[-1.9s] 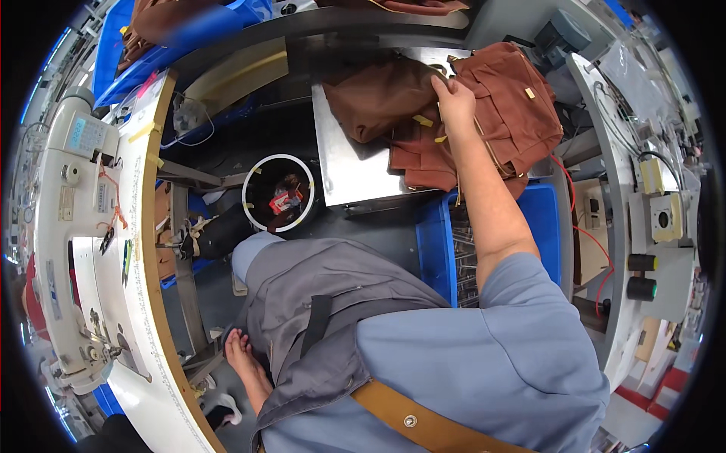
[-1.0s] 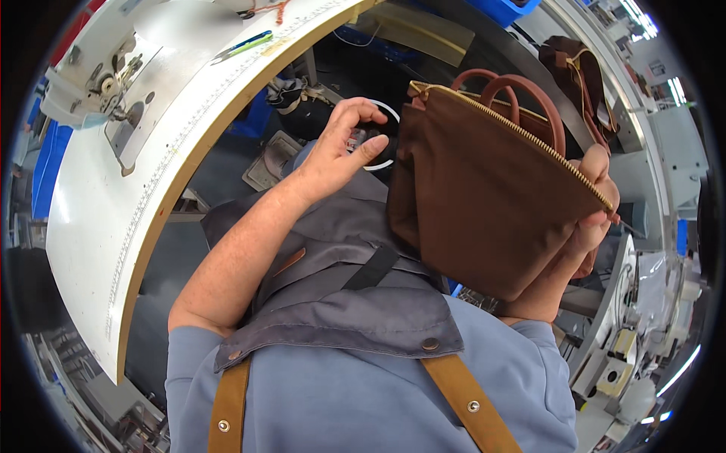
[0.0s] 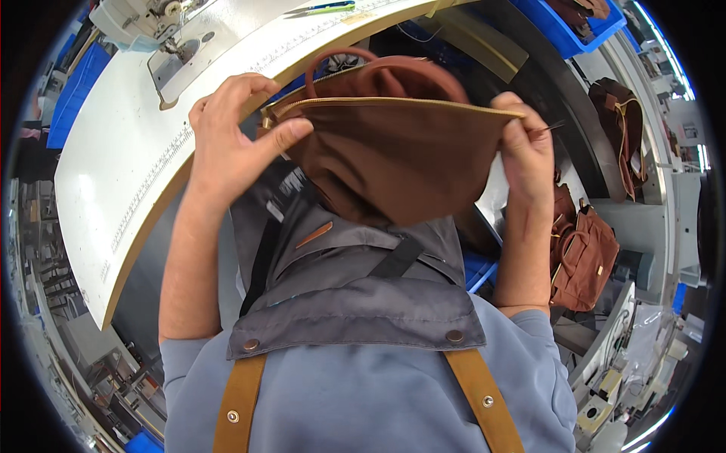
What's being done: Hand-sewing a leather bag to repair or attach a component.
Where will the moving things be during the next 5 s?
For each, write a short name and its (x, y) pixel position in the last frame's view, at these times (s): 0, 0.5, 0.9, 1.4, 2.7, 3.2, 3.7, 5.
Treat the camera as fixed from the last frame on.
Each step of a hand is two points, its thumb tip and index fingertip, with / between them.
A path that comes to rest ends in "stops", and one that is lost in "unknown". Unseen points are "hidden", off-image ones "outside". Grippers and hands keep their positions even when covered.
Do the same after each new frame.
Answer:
brown inside-out zipper bag: (391, 147) (328, 182) (297, 198) (299, 198) (278, 187) (280, 187) (281, 186) (286, 180)
small metal thread snips: (551, 128) (395, 146) (285, 174) hidden (281, 207) (287, 209) (287, 205) (287, 202)
left hand: (305, 124)/(276, 106) (307, 203)/(290, 186) (271, 232)/(263, 222) (272, 223)/(268, 212) (271, 220)/(275, 210) (271, 220)/(276, 210) (272, 218)/(276, 207) (275, 213)/(268, 191)
right hand: (504, 125)/(491, 118) (328, 174)/(316, 156) (276, 166)/(257, 158) (287, 152)/(295, 152) (301, 208)/(287, 201) (306, 207)/(297, 202) (306, 209)/(296, 199) (308, 207)/(302, 200)

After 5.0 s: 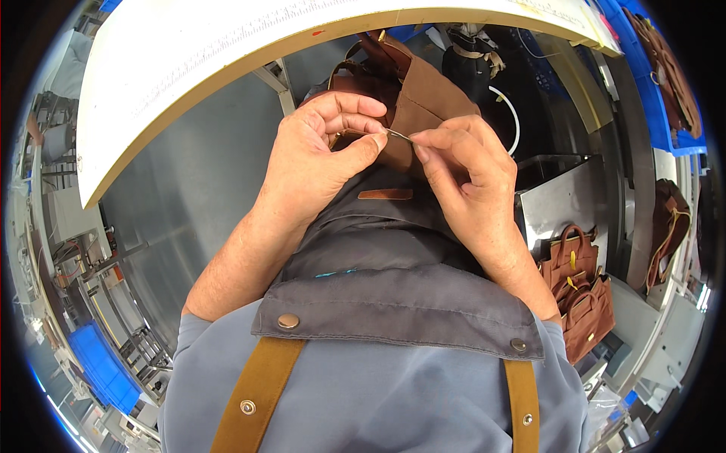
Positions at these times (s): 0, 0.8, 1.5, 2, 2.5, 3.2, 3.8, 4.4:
left hand: (379, 142)/(377, 115) (377, 146)/(363, 111) (381, 146)/(363, 109) (381, 147)/(364, 109) (382, 145)/(364, 111) (388, 147)/(368, 110) (383, 150)/(366, 116) (384, 153)/(367, 120)

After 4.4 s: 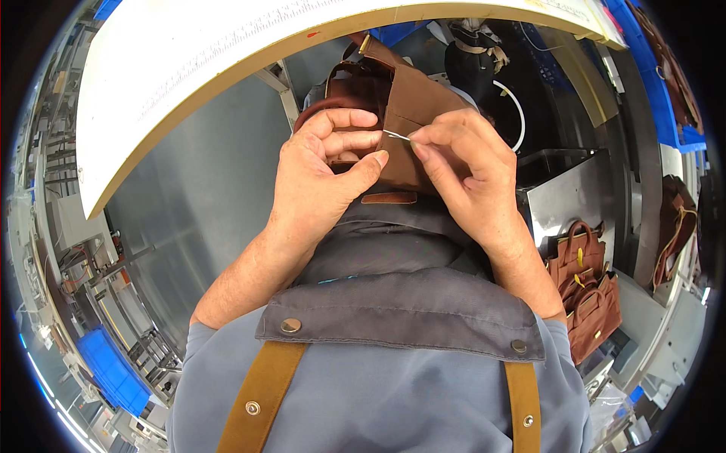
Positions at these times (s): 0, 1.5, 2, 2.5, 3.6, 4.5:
small metal thread snips: (402, 137) (387, 137) (391, 139) (392, 139) stops
left hand: (387, 158)/(368, 123) (385, 155)/(373, 122) (389, 153)/(380, 115) (391, 152)/(381, 114) stops

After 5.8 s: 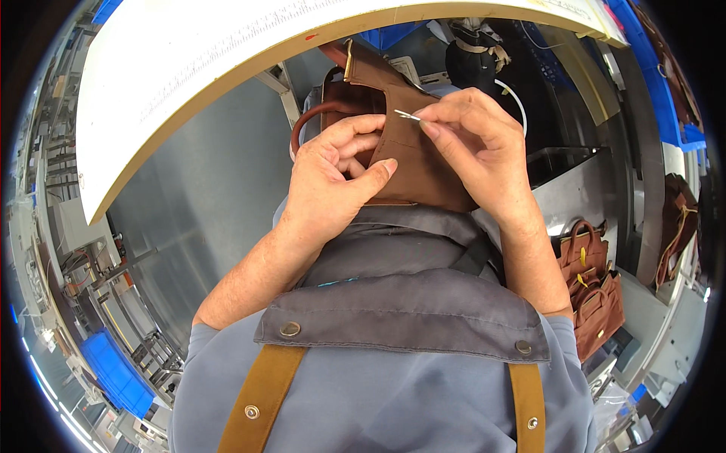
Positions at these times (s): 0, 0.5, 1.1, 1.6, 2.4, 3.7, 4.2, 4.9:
small metal thread snips: (411, 117) (398, 125) (393, 123) (404, 119) (386, 122) (391, 115) (388, 118) (384, 117)
left hand: (392, 166)/(385, 125) (389, 167)/(384, 124) (387, 166)/(381, 125) (386, 167)/(384, 125) (377, 150)/(379, 126) (381, 153)/(384, 121) (377, 157)/(378, 125) (381, 159)/(378, 123)
right hand: (428, 128)/(423, 115) (420, 136)/(415, 123) (416, 135)/(411, 122) (423, 130)/(419, 119) (409, 130)/(404, 120) (408, 125)/(406, 116) (407, 127)/(404, 115) (401, 125)/(400, 117)

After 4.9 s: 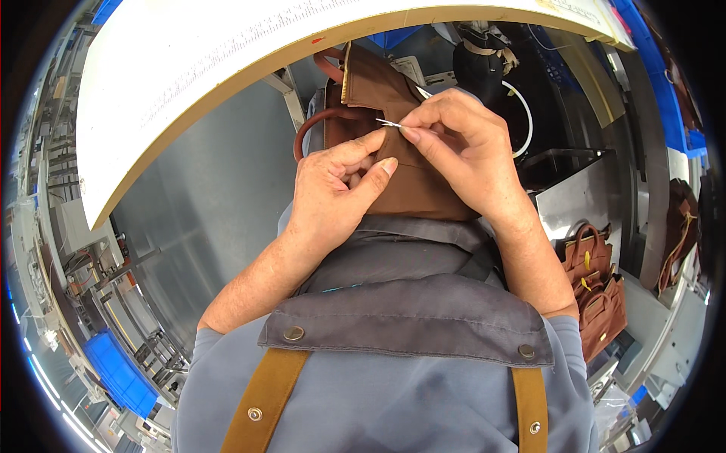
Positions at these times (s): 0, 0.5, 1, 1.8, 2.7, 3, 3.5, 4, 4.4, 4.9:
brown inside-out zipper bag: (397, 138) (399, 137) (399, 137) (395, 137) (392, 147) (433, 159) (479, 289) (454, 232) (463, 216) (481, 213)
small metal thread snips: (392, 125) (400, 117) (398, 120) hidden (451, 118) (557, 165) (573, 173) (592, 184) (586, 153) (614, 152)
left hand: (389, 167)/(386, 129) (384, 168)/(378, 124) (382, 168)/(377, 125) (385, 167)/(376, 126) (380, 86)/(377, 108) (475, 41)/(439, 54) (551, 246)/(518, 226) (478, 210)/(472, 155) (483, 193)/(481, 119) (535, 187)/(512, 146)
right hand: (410, 133)/(410, 124) (418, 124)/(417, 117) (416, 127)/(414, 118) (416, 105)/(429, 88) (427, 137)/(432, 120) (534, 177)/(535, 160) (601, 252)/(625, 210) (535, 168)/(516, 169) (535, 138)/(520, 137) (580, 138)/(564, 128)

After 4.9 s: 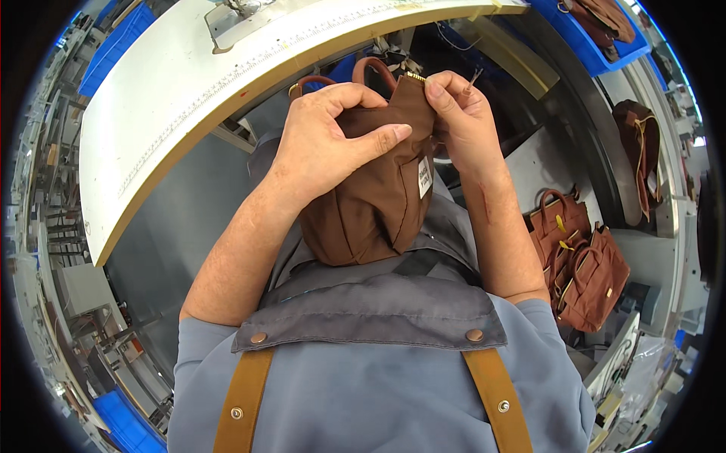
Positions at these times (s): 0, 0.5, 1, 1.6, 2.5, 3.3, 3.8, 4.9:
small metal thread snips: (472, 82) (403, 111) (394, 110) (389, 110) (385, 112) (387, 102) (396, 110) (373, 109)
left hand: (403, 137)/(379, 118) (399, 124)/(379, 109) (390, 124)/(371, 109) (384, 123)/(373, 110) (379, 126)/(369, 116) (382, 130)/(372, 122) (376, 123)/(363, 115) (373, 120)/(362, 116)
right hand: (431, 86)/(420, 88) (414, 123)/(415, 114) (407, 128)/(410, 119) (404, 125)/(407, 118) (400, 129)/(402, 123) (393, 118)/(398, 108) (407, 129)/(403, 114) (392, 127)/(391, 109)

